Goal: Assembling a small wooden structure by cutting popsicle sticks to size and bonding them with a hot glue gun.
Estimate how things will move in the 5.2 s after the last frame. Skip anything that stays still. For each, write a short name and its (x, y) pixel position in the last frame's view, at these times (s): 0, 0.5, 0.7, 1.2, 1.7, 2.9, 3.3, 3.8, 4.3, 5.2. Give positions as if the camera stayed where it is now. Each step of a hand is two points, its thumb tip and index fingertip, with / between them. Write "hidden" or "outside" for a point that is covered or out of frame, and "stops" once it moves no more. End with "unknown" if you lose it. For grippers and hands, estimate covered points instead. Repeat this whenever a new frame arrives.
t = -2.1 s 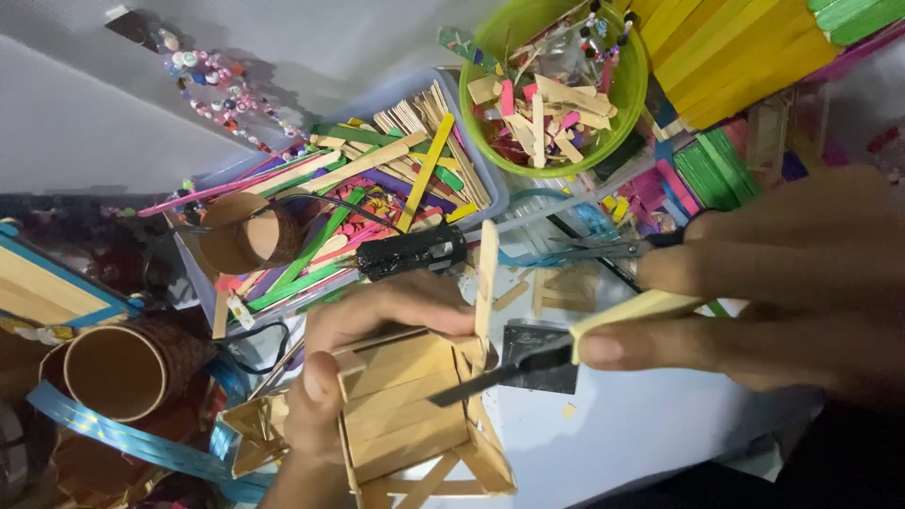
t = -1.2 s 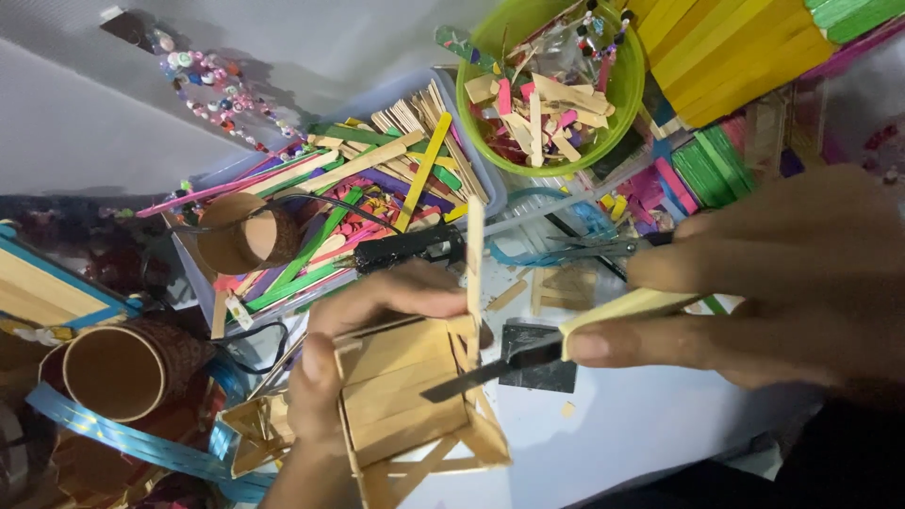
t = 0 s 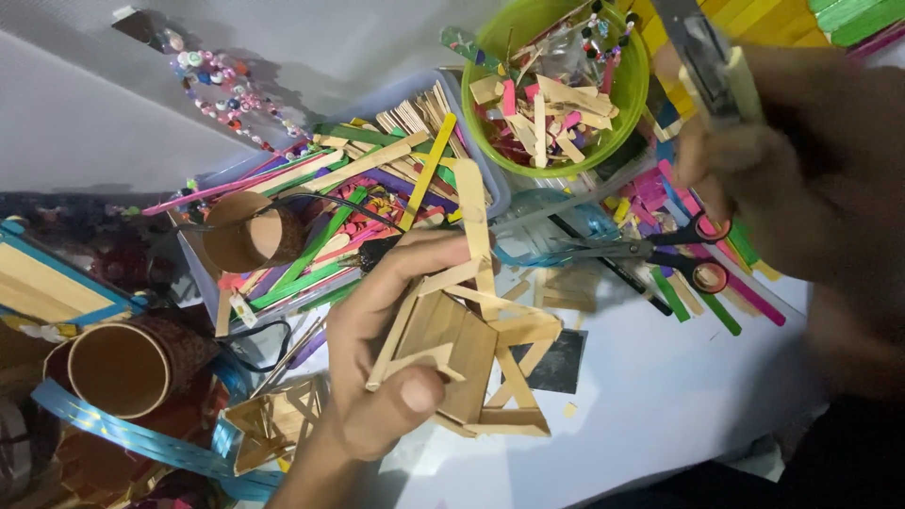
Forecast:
small popsicle-stick structure: (460, 353) (490, 353) (517, 354) (536, 380) (548, 393) (421, 427) (395, 441) (368, 438) (520, 341) (486, 349)
pale yellow utility knife: (717, 78) (702, 174) (666, 218) (689, 244) (774, 277) (592, 309) (569, 316) (546, 362) (736, 306) (603, 315)
black square of sandpaper: (557, 362) (557, 362) (557, 362) (557, 362) (557, 362) (557, 362) (557, 362) (557, 362) (635, 337) (676, 214)
flat popsicle-stick panel: (568, 287) (568, 287) (568, 287) (568, 287) (568, 287) (568, 287) (568, 287) (568, 287) (568, 287) (562, 311)
left hand: (422, 376)/(474, 246) (531, 417)/(505, 276) (560, 430)/(531, 280) (566, 450)/(552, 300) (586, 477)/(559, 291) (452, 469)/(441, 317) (432, 467)/(424, 332) (379, 487)/(401, 330) (537, 375)/(518, 284) (488, 372)/(468, 289)
right hand: (729, 132)/(666, 92) (619, 300)/(632, 218) (590, 262)/(606, 240) (624, 294)/(628, 269) (688, 311)/(681, 301) (594, 313)/(580, 292) (559, 332)/(570, 305) (547, 376)/(557, 356) (718, 361)/(772, 327) (592, 324)/(570, 297)

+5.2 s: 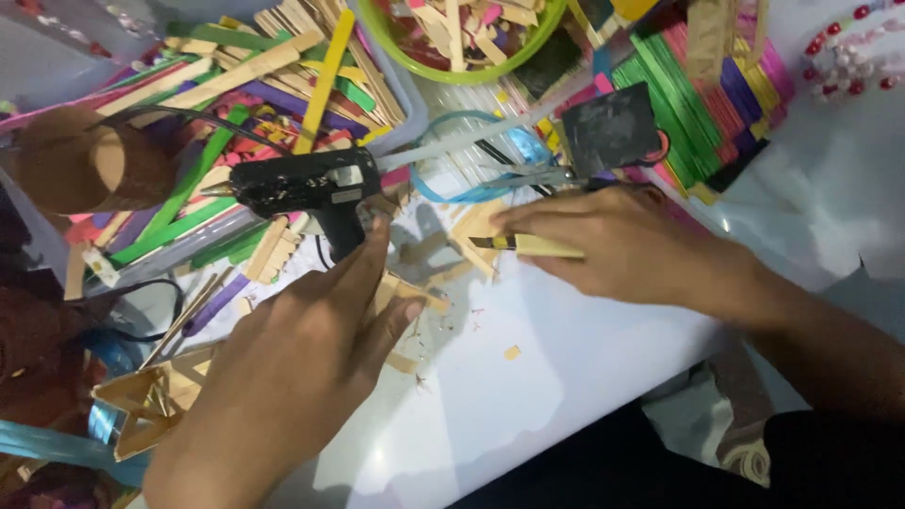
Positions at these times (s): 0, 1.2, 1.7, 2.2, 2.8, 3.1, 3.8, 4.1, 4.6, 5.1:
small popsicle-stick structure: (407, 290) (426, 283) (442, 271) (444, 256) (452, 226) (457, 233) (454, 245) stops
pale yellow utility knife: (537, 246) (545, 209) (521, 235) (534, 233) (541, 235) (598, 216) (537, 257) (539, 256) (611, 263) (576, 246)
left hand: (408, 313)/(386, 225) (432, 291)/(407, 208) (439, 273)/(420, 202) (453, 318)/(437, 201) (448, 244)/(453, 181) (435, 233)/(465, 187) (478, 345)/(460, 262) (464, 303)/(469, 249) (413, 320)/(468, 241) (421, 314)/(467, 238)
right hand: (526, 256)/(502, 229) (544, 233)/(538, 198) (503, 257)/(507, 234) (525, 244)/(536, 235) (521, 254)/(534, 246) (558, 249)/(553, 225) (533, 250)/(474, 241) (529, 256)/(477, 237) (644, 286)/(582, 249) (595, 234)/(529, 233)

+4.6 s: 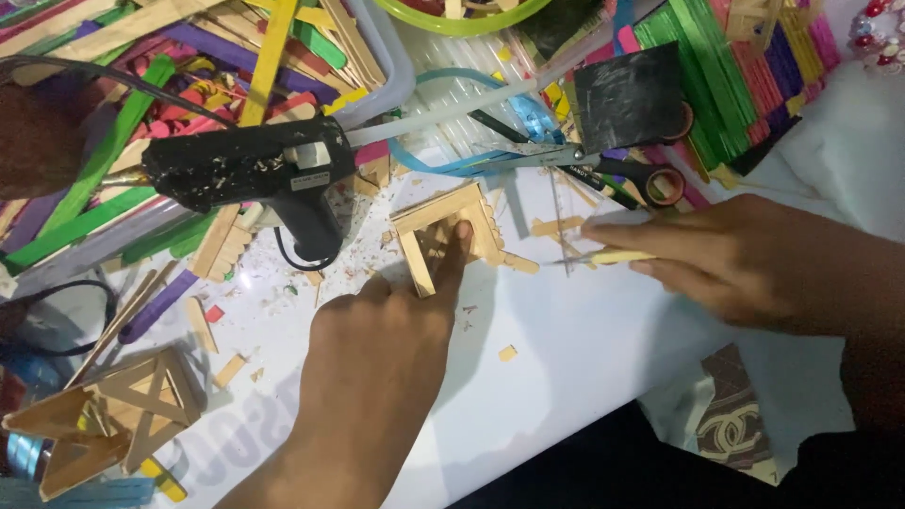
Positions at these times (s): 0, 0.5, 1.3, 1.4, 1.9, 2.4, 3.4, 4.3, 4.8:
pale yellow utility knife: (615, 256) (578, 238) (575, 238) (575, 238) (571, 234) (570, 233) (580, 233) (570, 236) (584, 237)
left hand: (392, 321)/(455, 230) (401, 315)/(454, 229) (406, 319)/(452, 227) (406, 311)/(452, 228) (421, 317)/(456, 227) (412, 318)/(460, 230) (422, 313)/(457, 231) stops
right hand: (651, 283)/(584, 239) (600, 224)/(525, 221) (632, 243)/(520, 225) (629, 235)/(521, 224) (635, 235)/(514, 224) (629, 235)/(514, 227) (638, 224)/(531, 220) (620, 227)/(525, 228) (656, 225)/(546, 222)

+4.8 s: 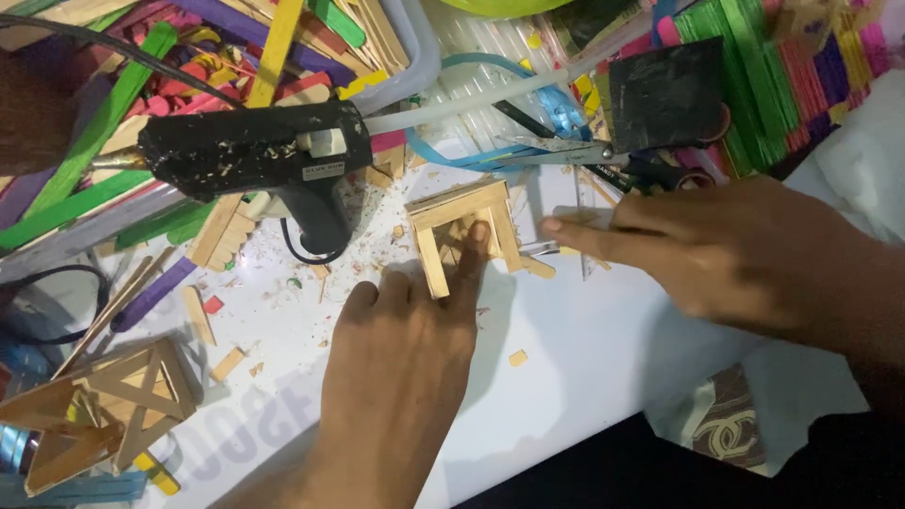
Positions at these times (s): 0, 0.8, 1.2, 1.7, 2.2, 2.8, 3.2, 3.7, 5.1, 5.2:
right hand: (682, 231)/(567, 223) (656, 237)/(547, 227) (688, 225)/(564, 219) (649, 238)/(539, 226) (673, 234)/(552, 224) (659, 234)/(545, 232) (663, 228)/(541, 229) (696, 225)/(561, 218) (679, 223)/(559, 227) (670, 229)/(549, 228)

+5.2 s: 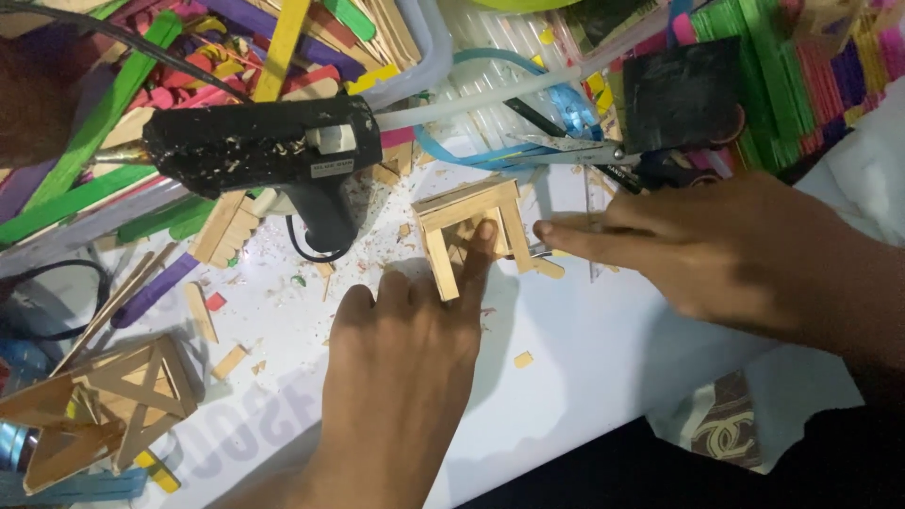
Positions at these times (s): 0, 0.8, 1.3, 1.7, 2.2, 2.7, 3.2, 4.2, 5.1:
small popsicle-stick structure: (471, 236) (470, 235) (469, 224) (452, 209) (497, 226) (502, 206) (515, 207) stops
pale yellow utility knife: (605, 242) (615, 233) (625, 240) (621, 212) (655, 220) (594, 222) (573, 272) (556, 263) (557, 261)
left hand: (429, 310)/(482, 232) (424, 306)/(479, 225) (418, 276)/(450, 285) (406, 251)/(443, 264) (420, 278)/(463, 256) (431, 260)/(481, 208) (437, 245)/(481, 218) (434, 248)/(478, 233) (465, 234)/(471, 228)
right hand: (680, 234)/(558, 231) (704, 227)/(583, 213) (666, 256)/(595, 212) (650, 228)/(617, 195) (613, 242)/(591, 173) (574, 274)/(538, 195) (620, 257)/(572, 255) (623, 251)/(596, 252) (622, 245)/(622, 272)

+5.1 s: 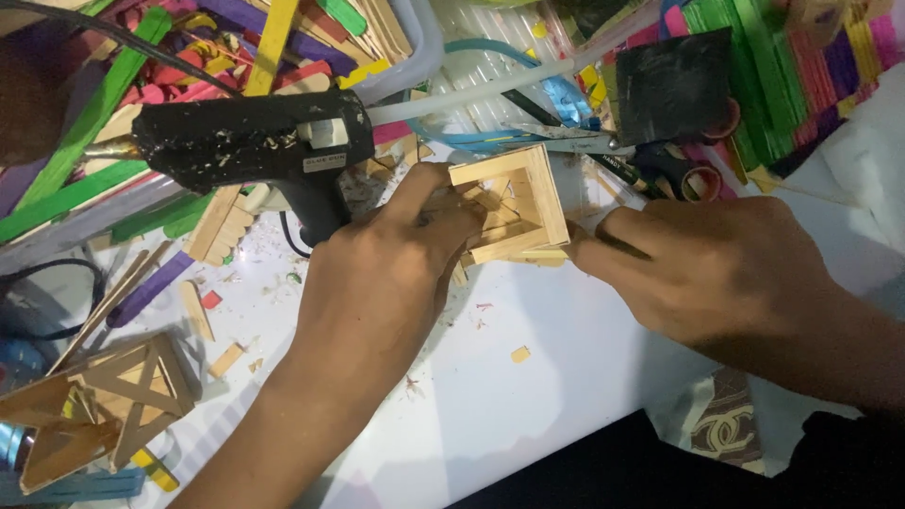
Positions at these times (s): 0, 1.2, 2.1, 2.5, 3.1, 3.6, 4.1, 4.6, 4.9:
small popsicle-stick structure: (509, 204) (511, 203) (508, 203) (510, 202) (509, 202) (512, 203) (511, 202) (509, 190) (507, 179)
pale yellow utility knife: (552, 253) (562, 250) (560, 254) (552, 253) (550, 256) (560, 250) (555, 252) (593, 265) (588, 269)
left hand: (459, 226)/(465, 221) (418, 241)/(452, 232) (413, 244)/(449, 230) (411, 244)/(445, 236) (402, 247)/(445, 233) (413, 249)/(457, 227) (406, 246)/(447, 233) (471, 255)/(459, 225) (475, 239)/(450, 225)
right hand: (616, 235)/(616, 263) (627, 229)/(638, 264) (625, 250)/(584, 228) (613, 236)/(619, 268) (611, 232)/(612, 265) (645, 240)/(619, 250) (630, 225)/(616, 256) (644, 286)/(606, 239) (636, 289)/(595, 250)

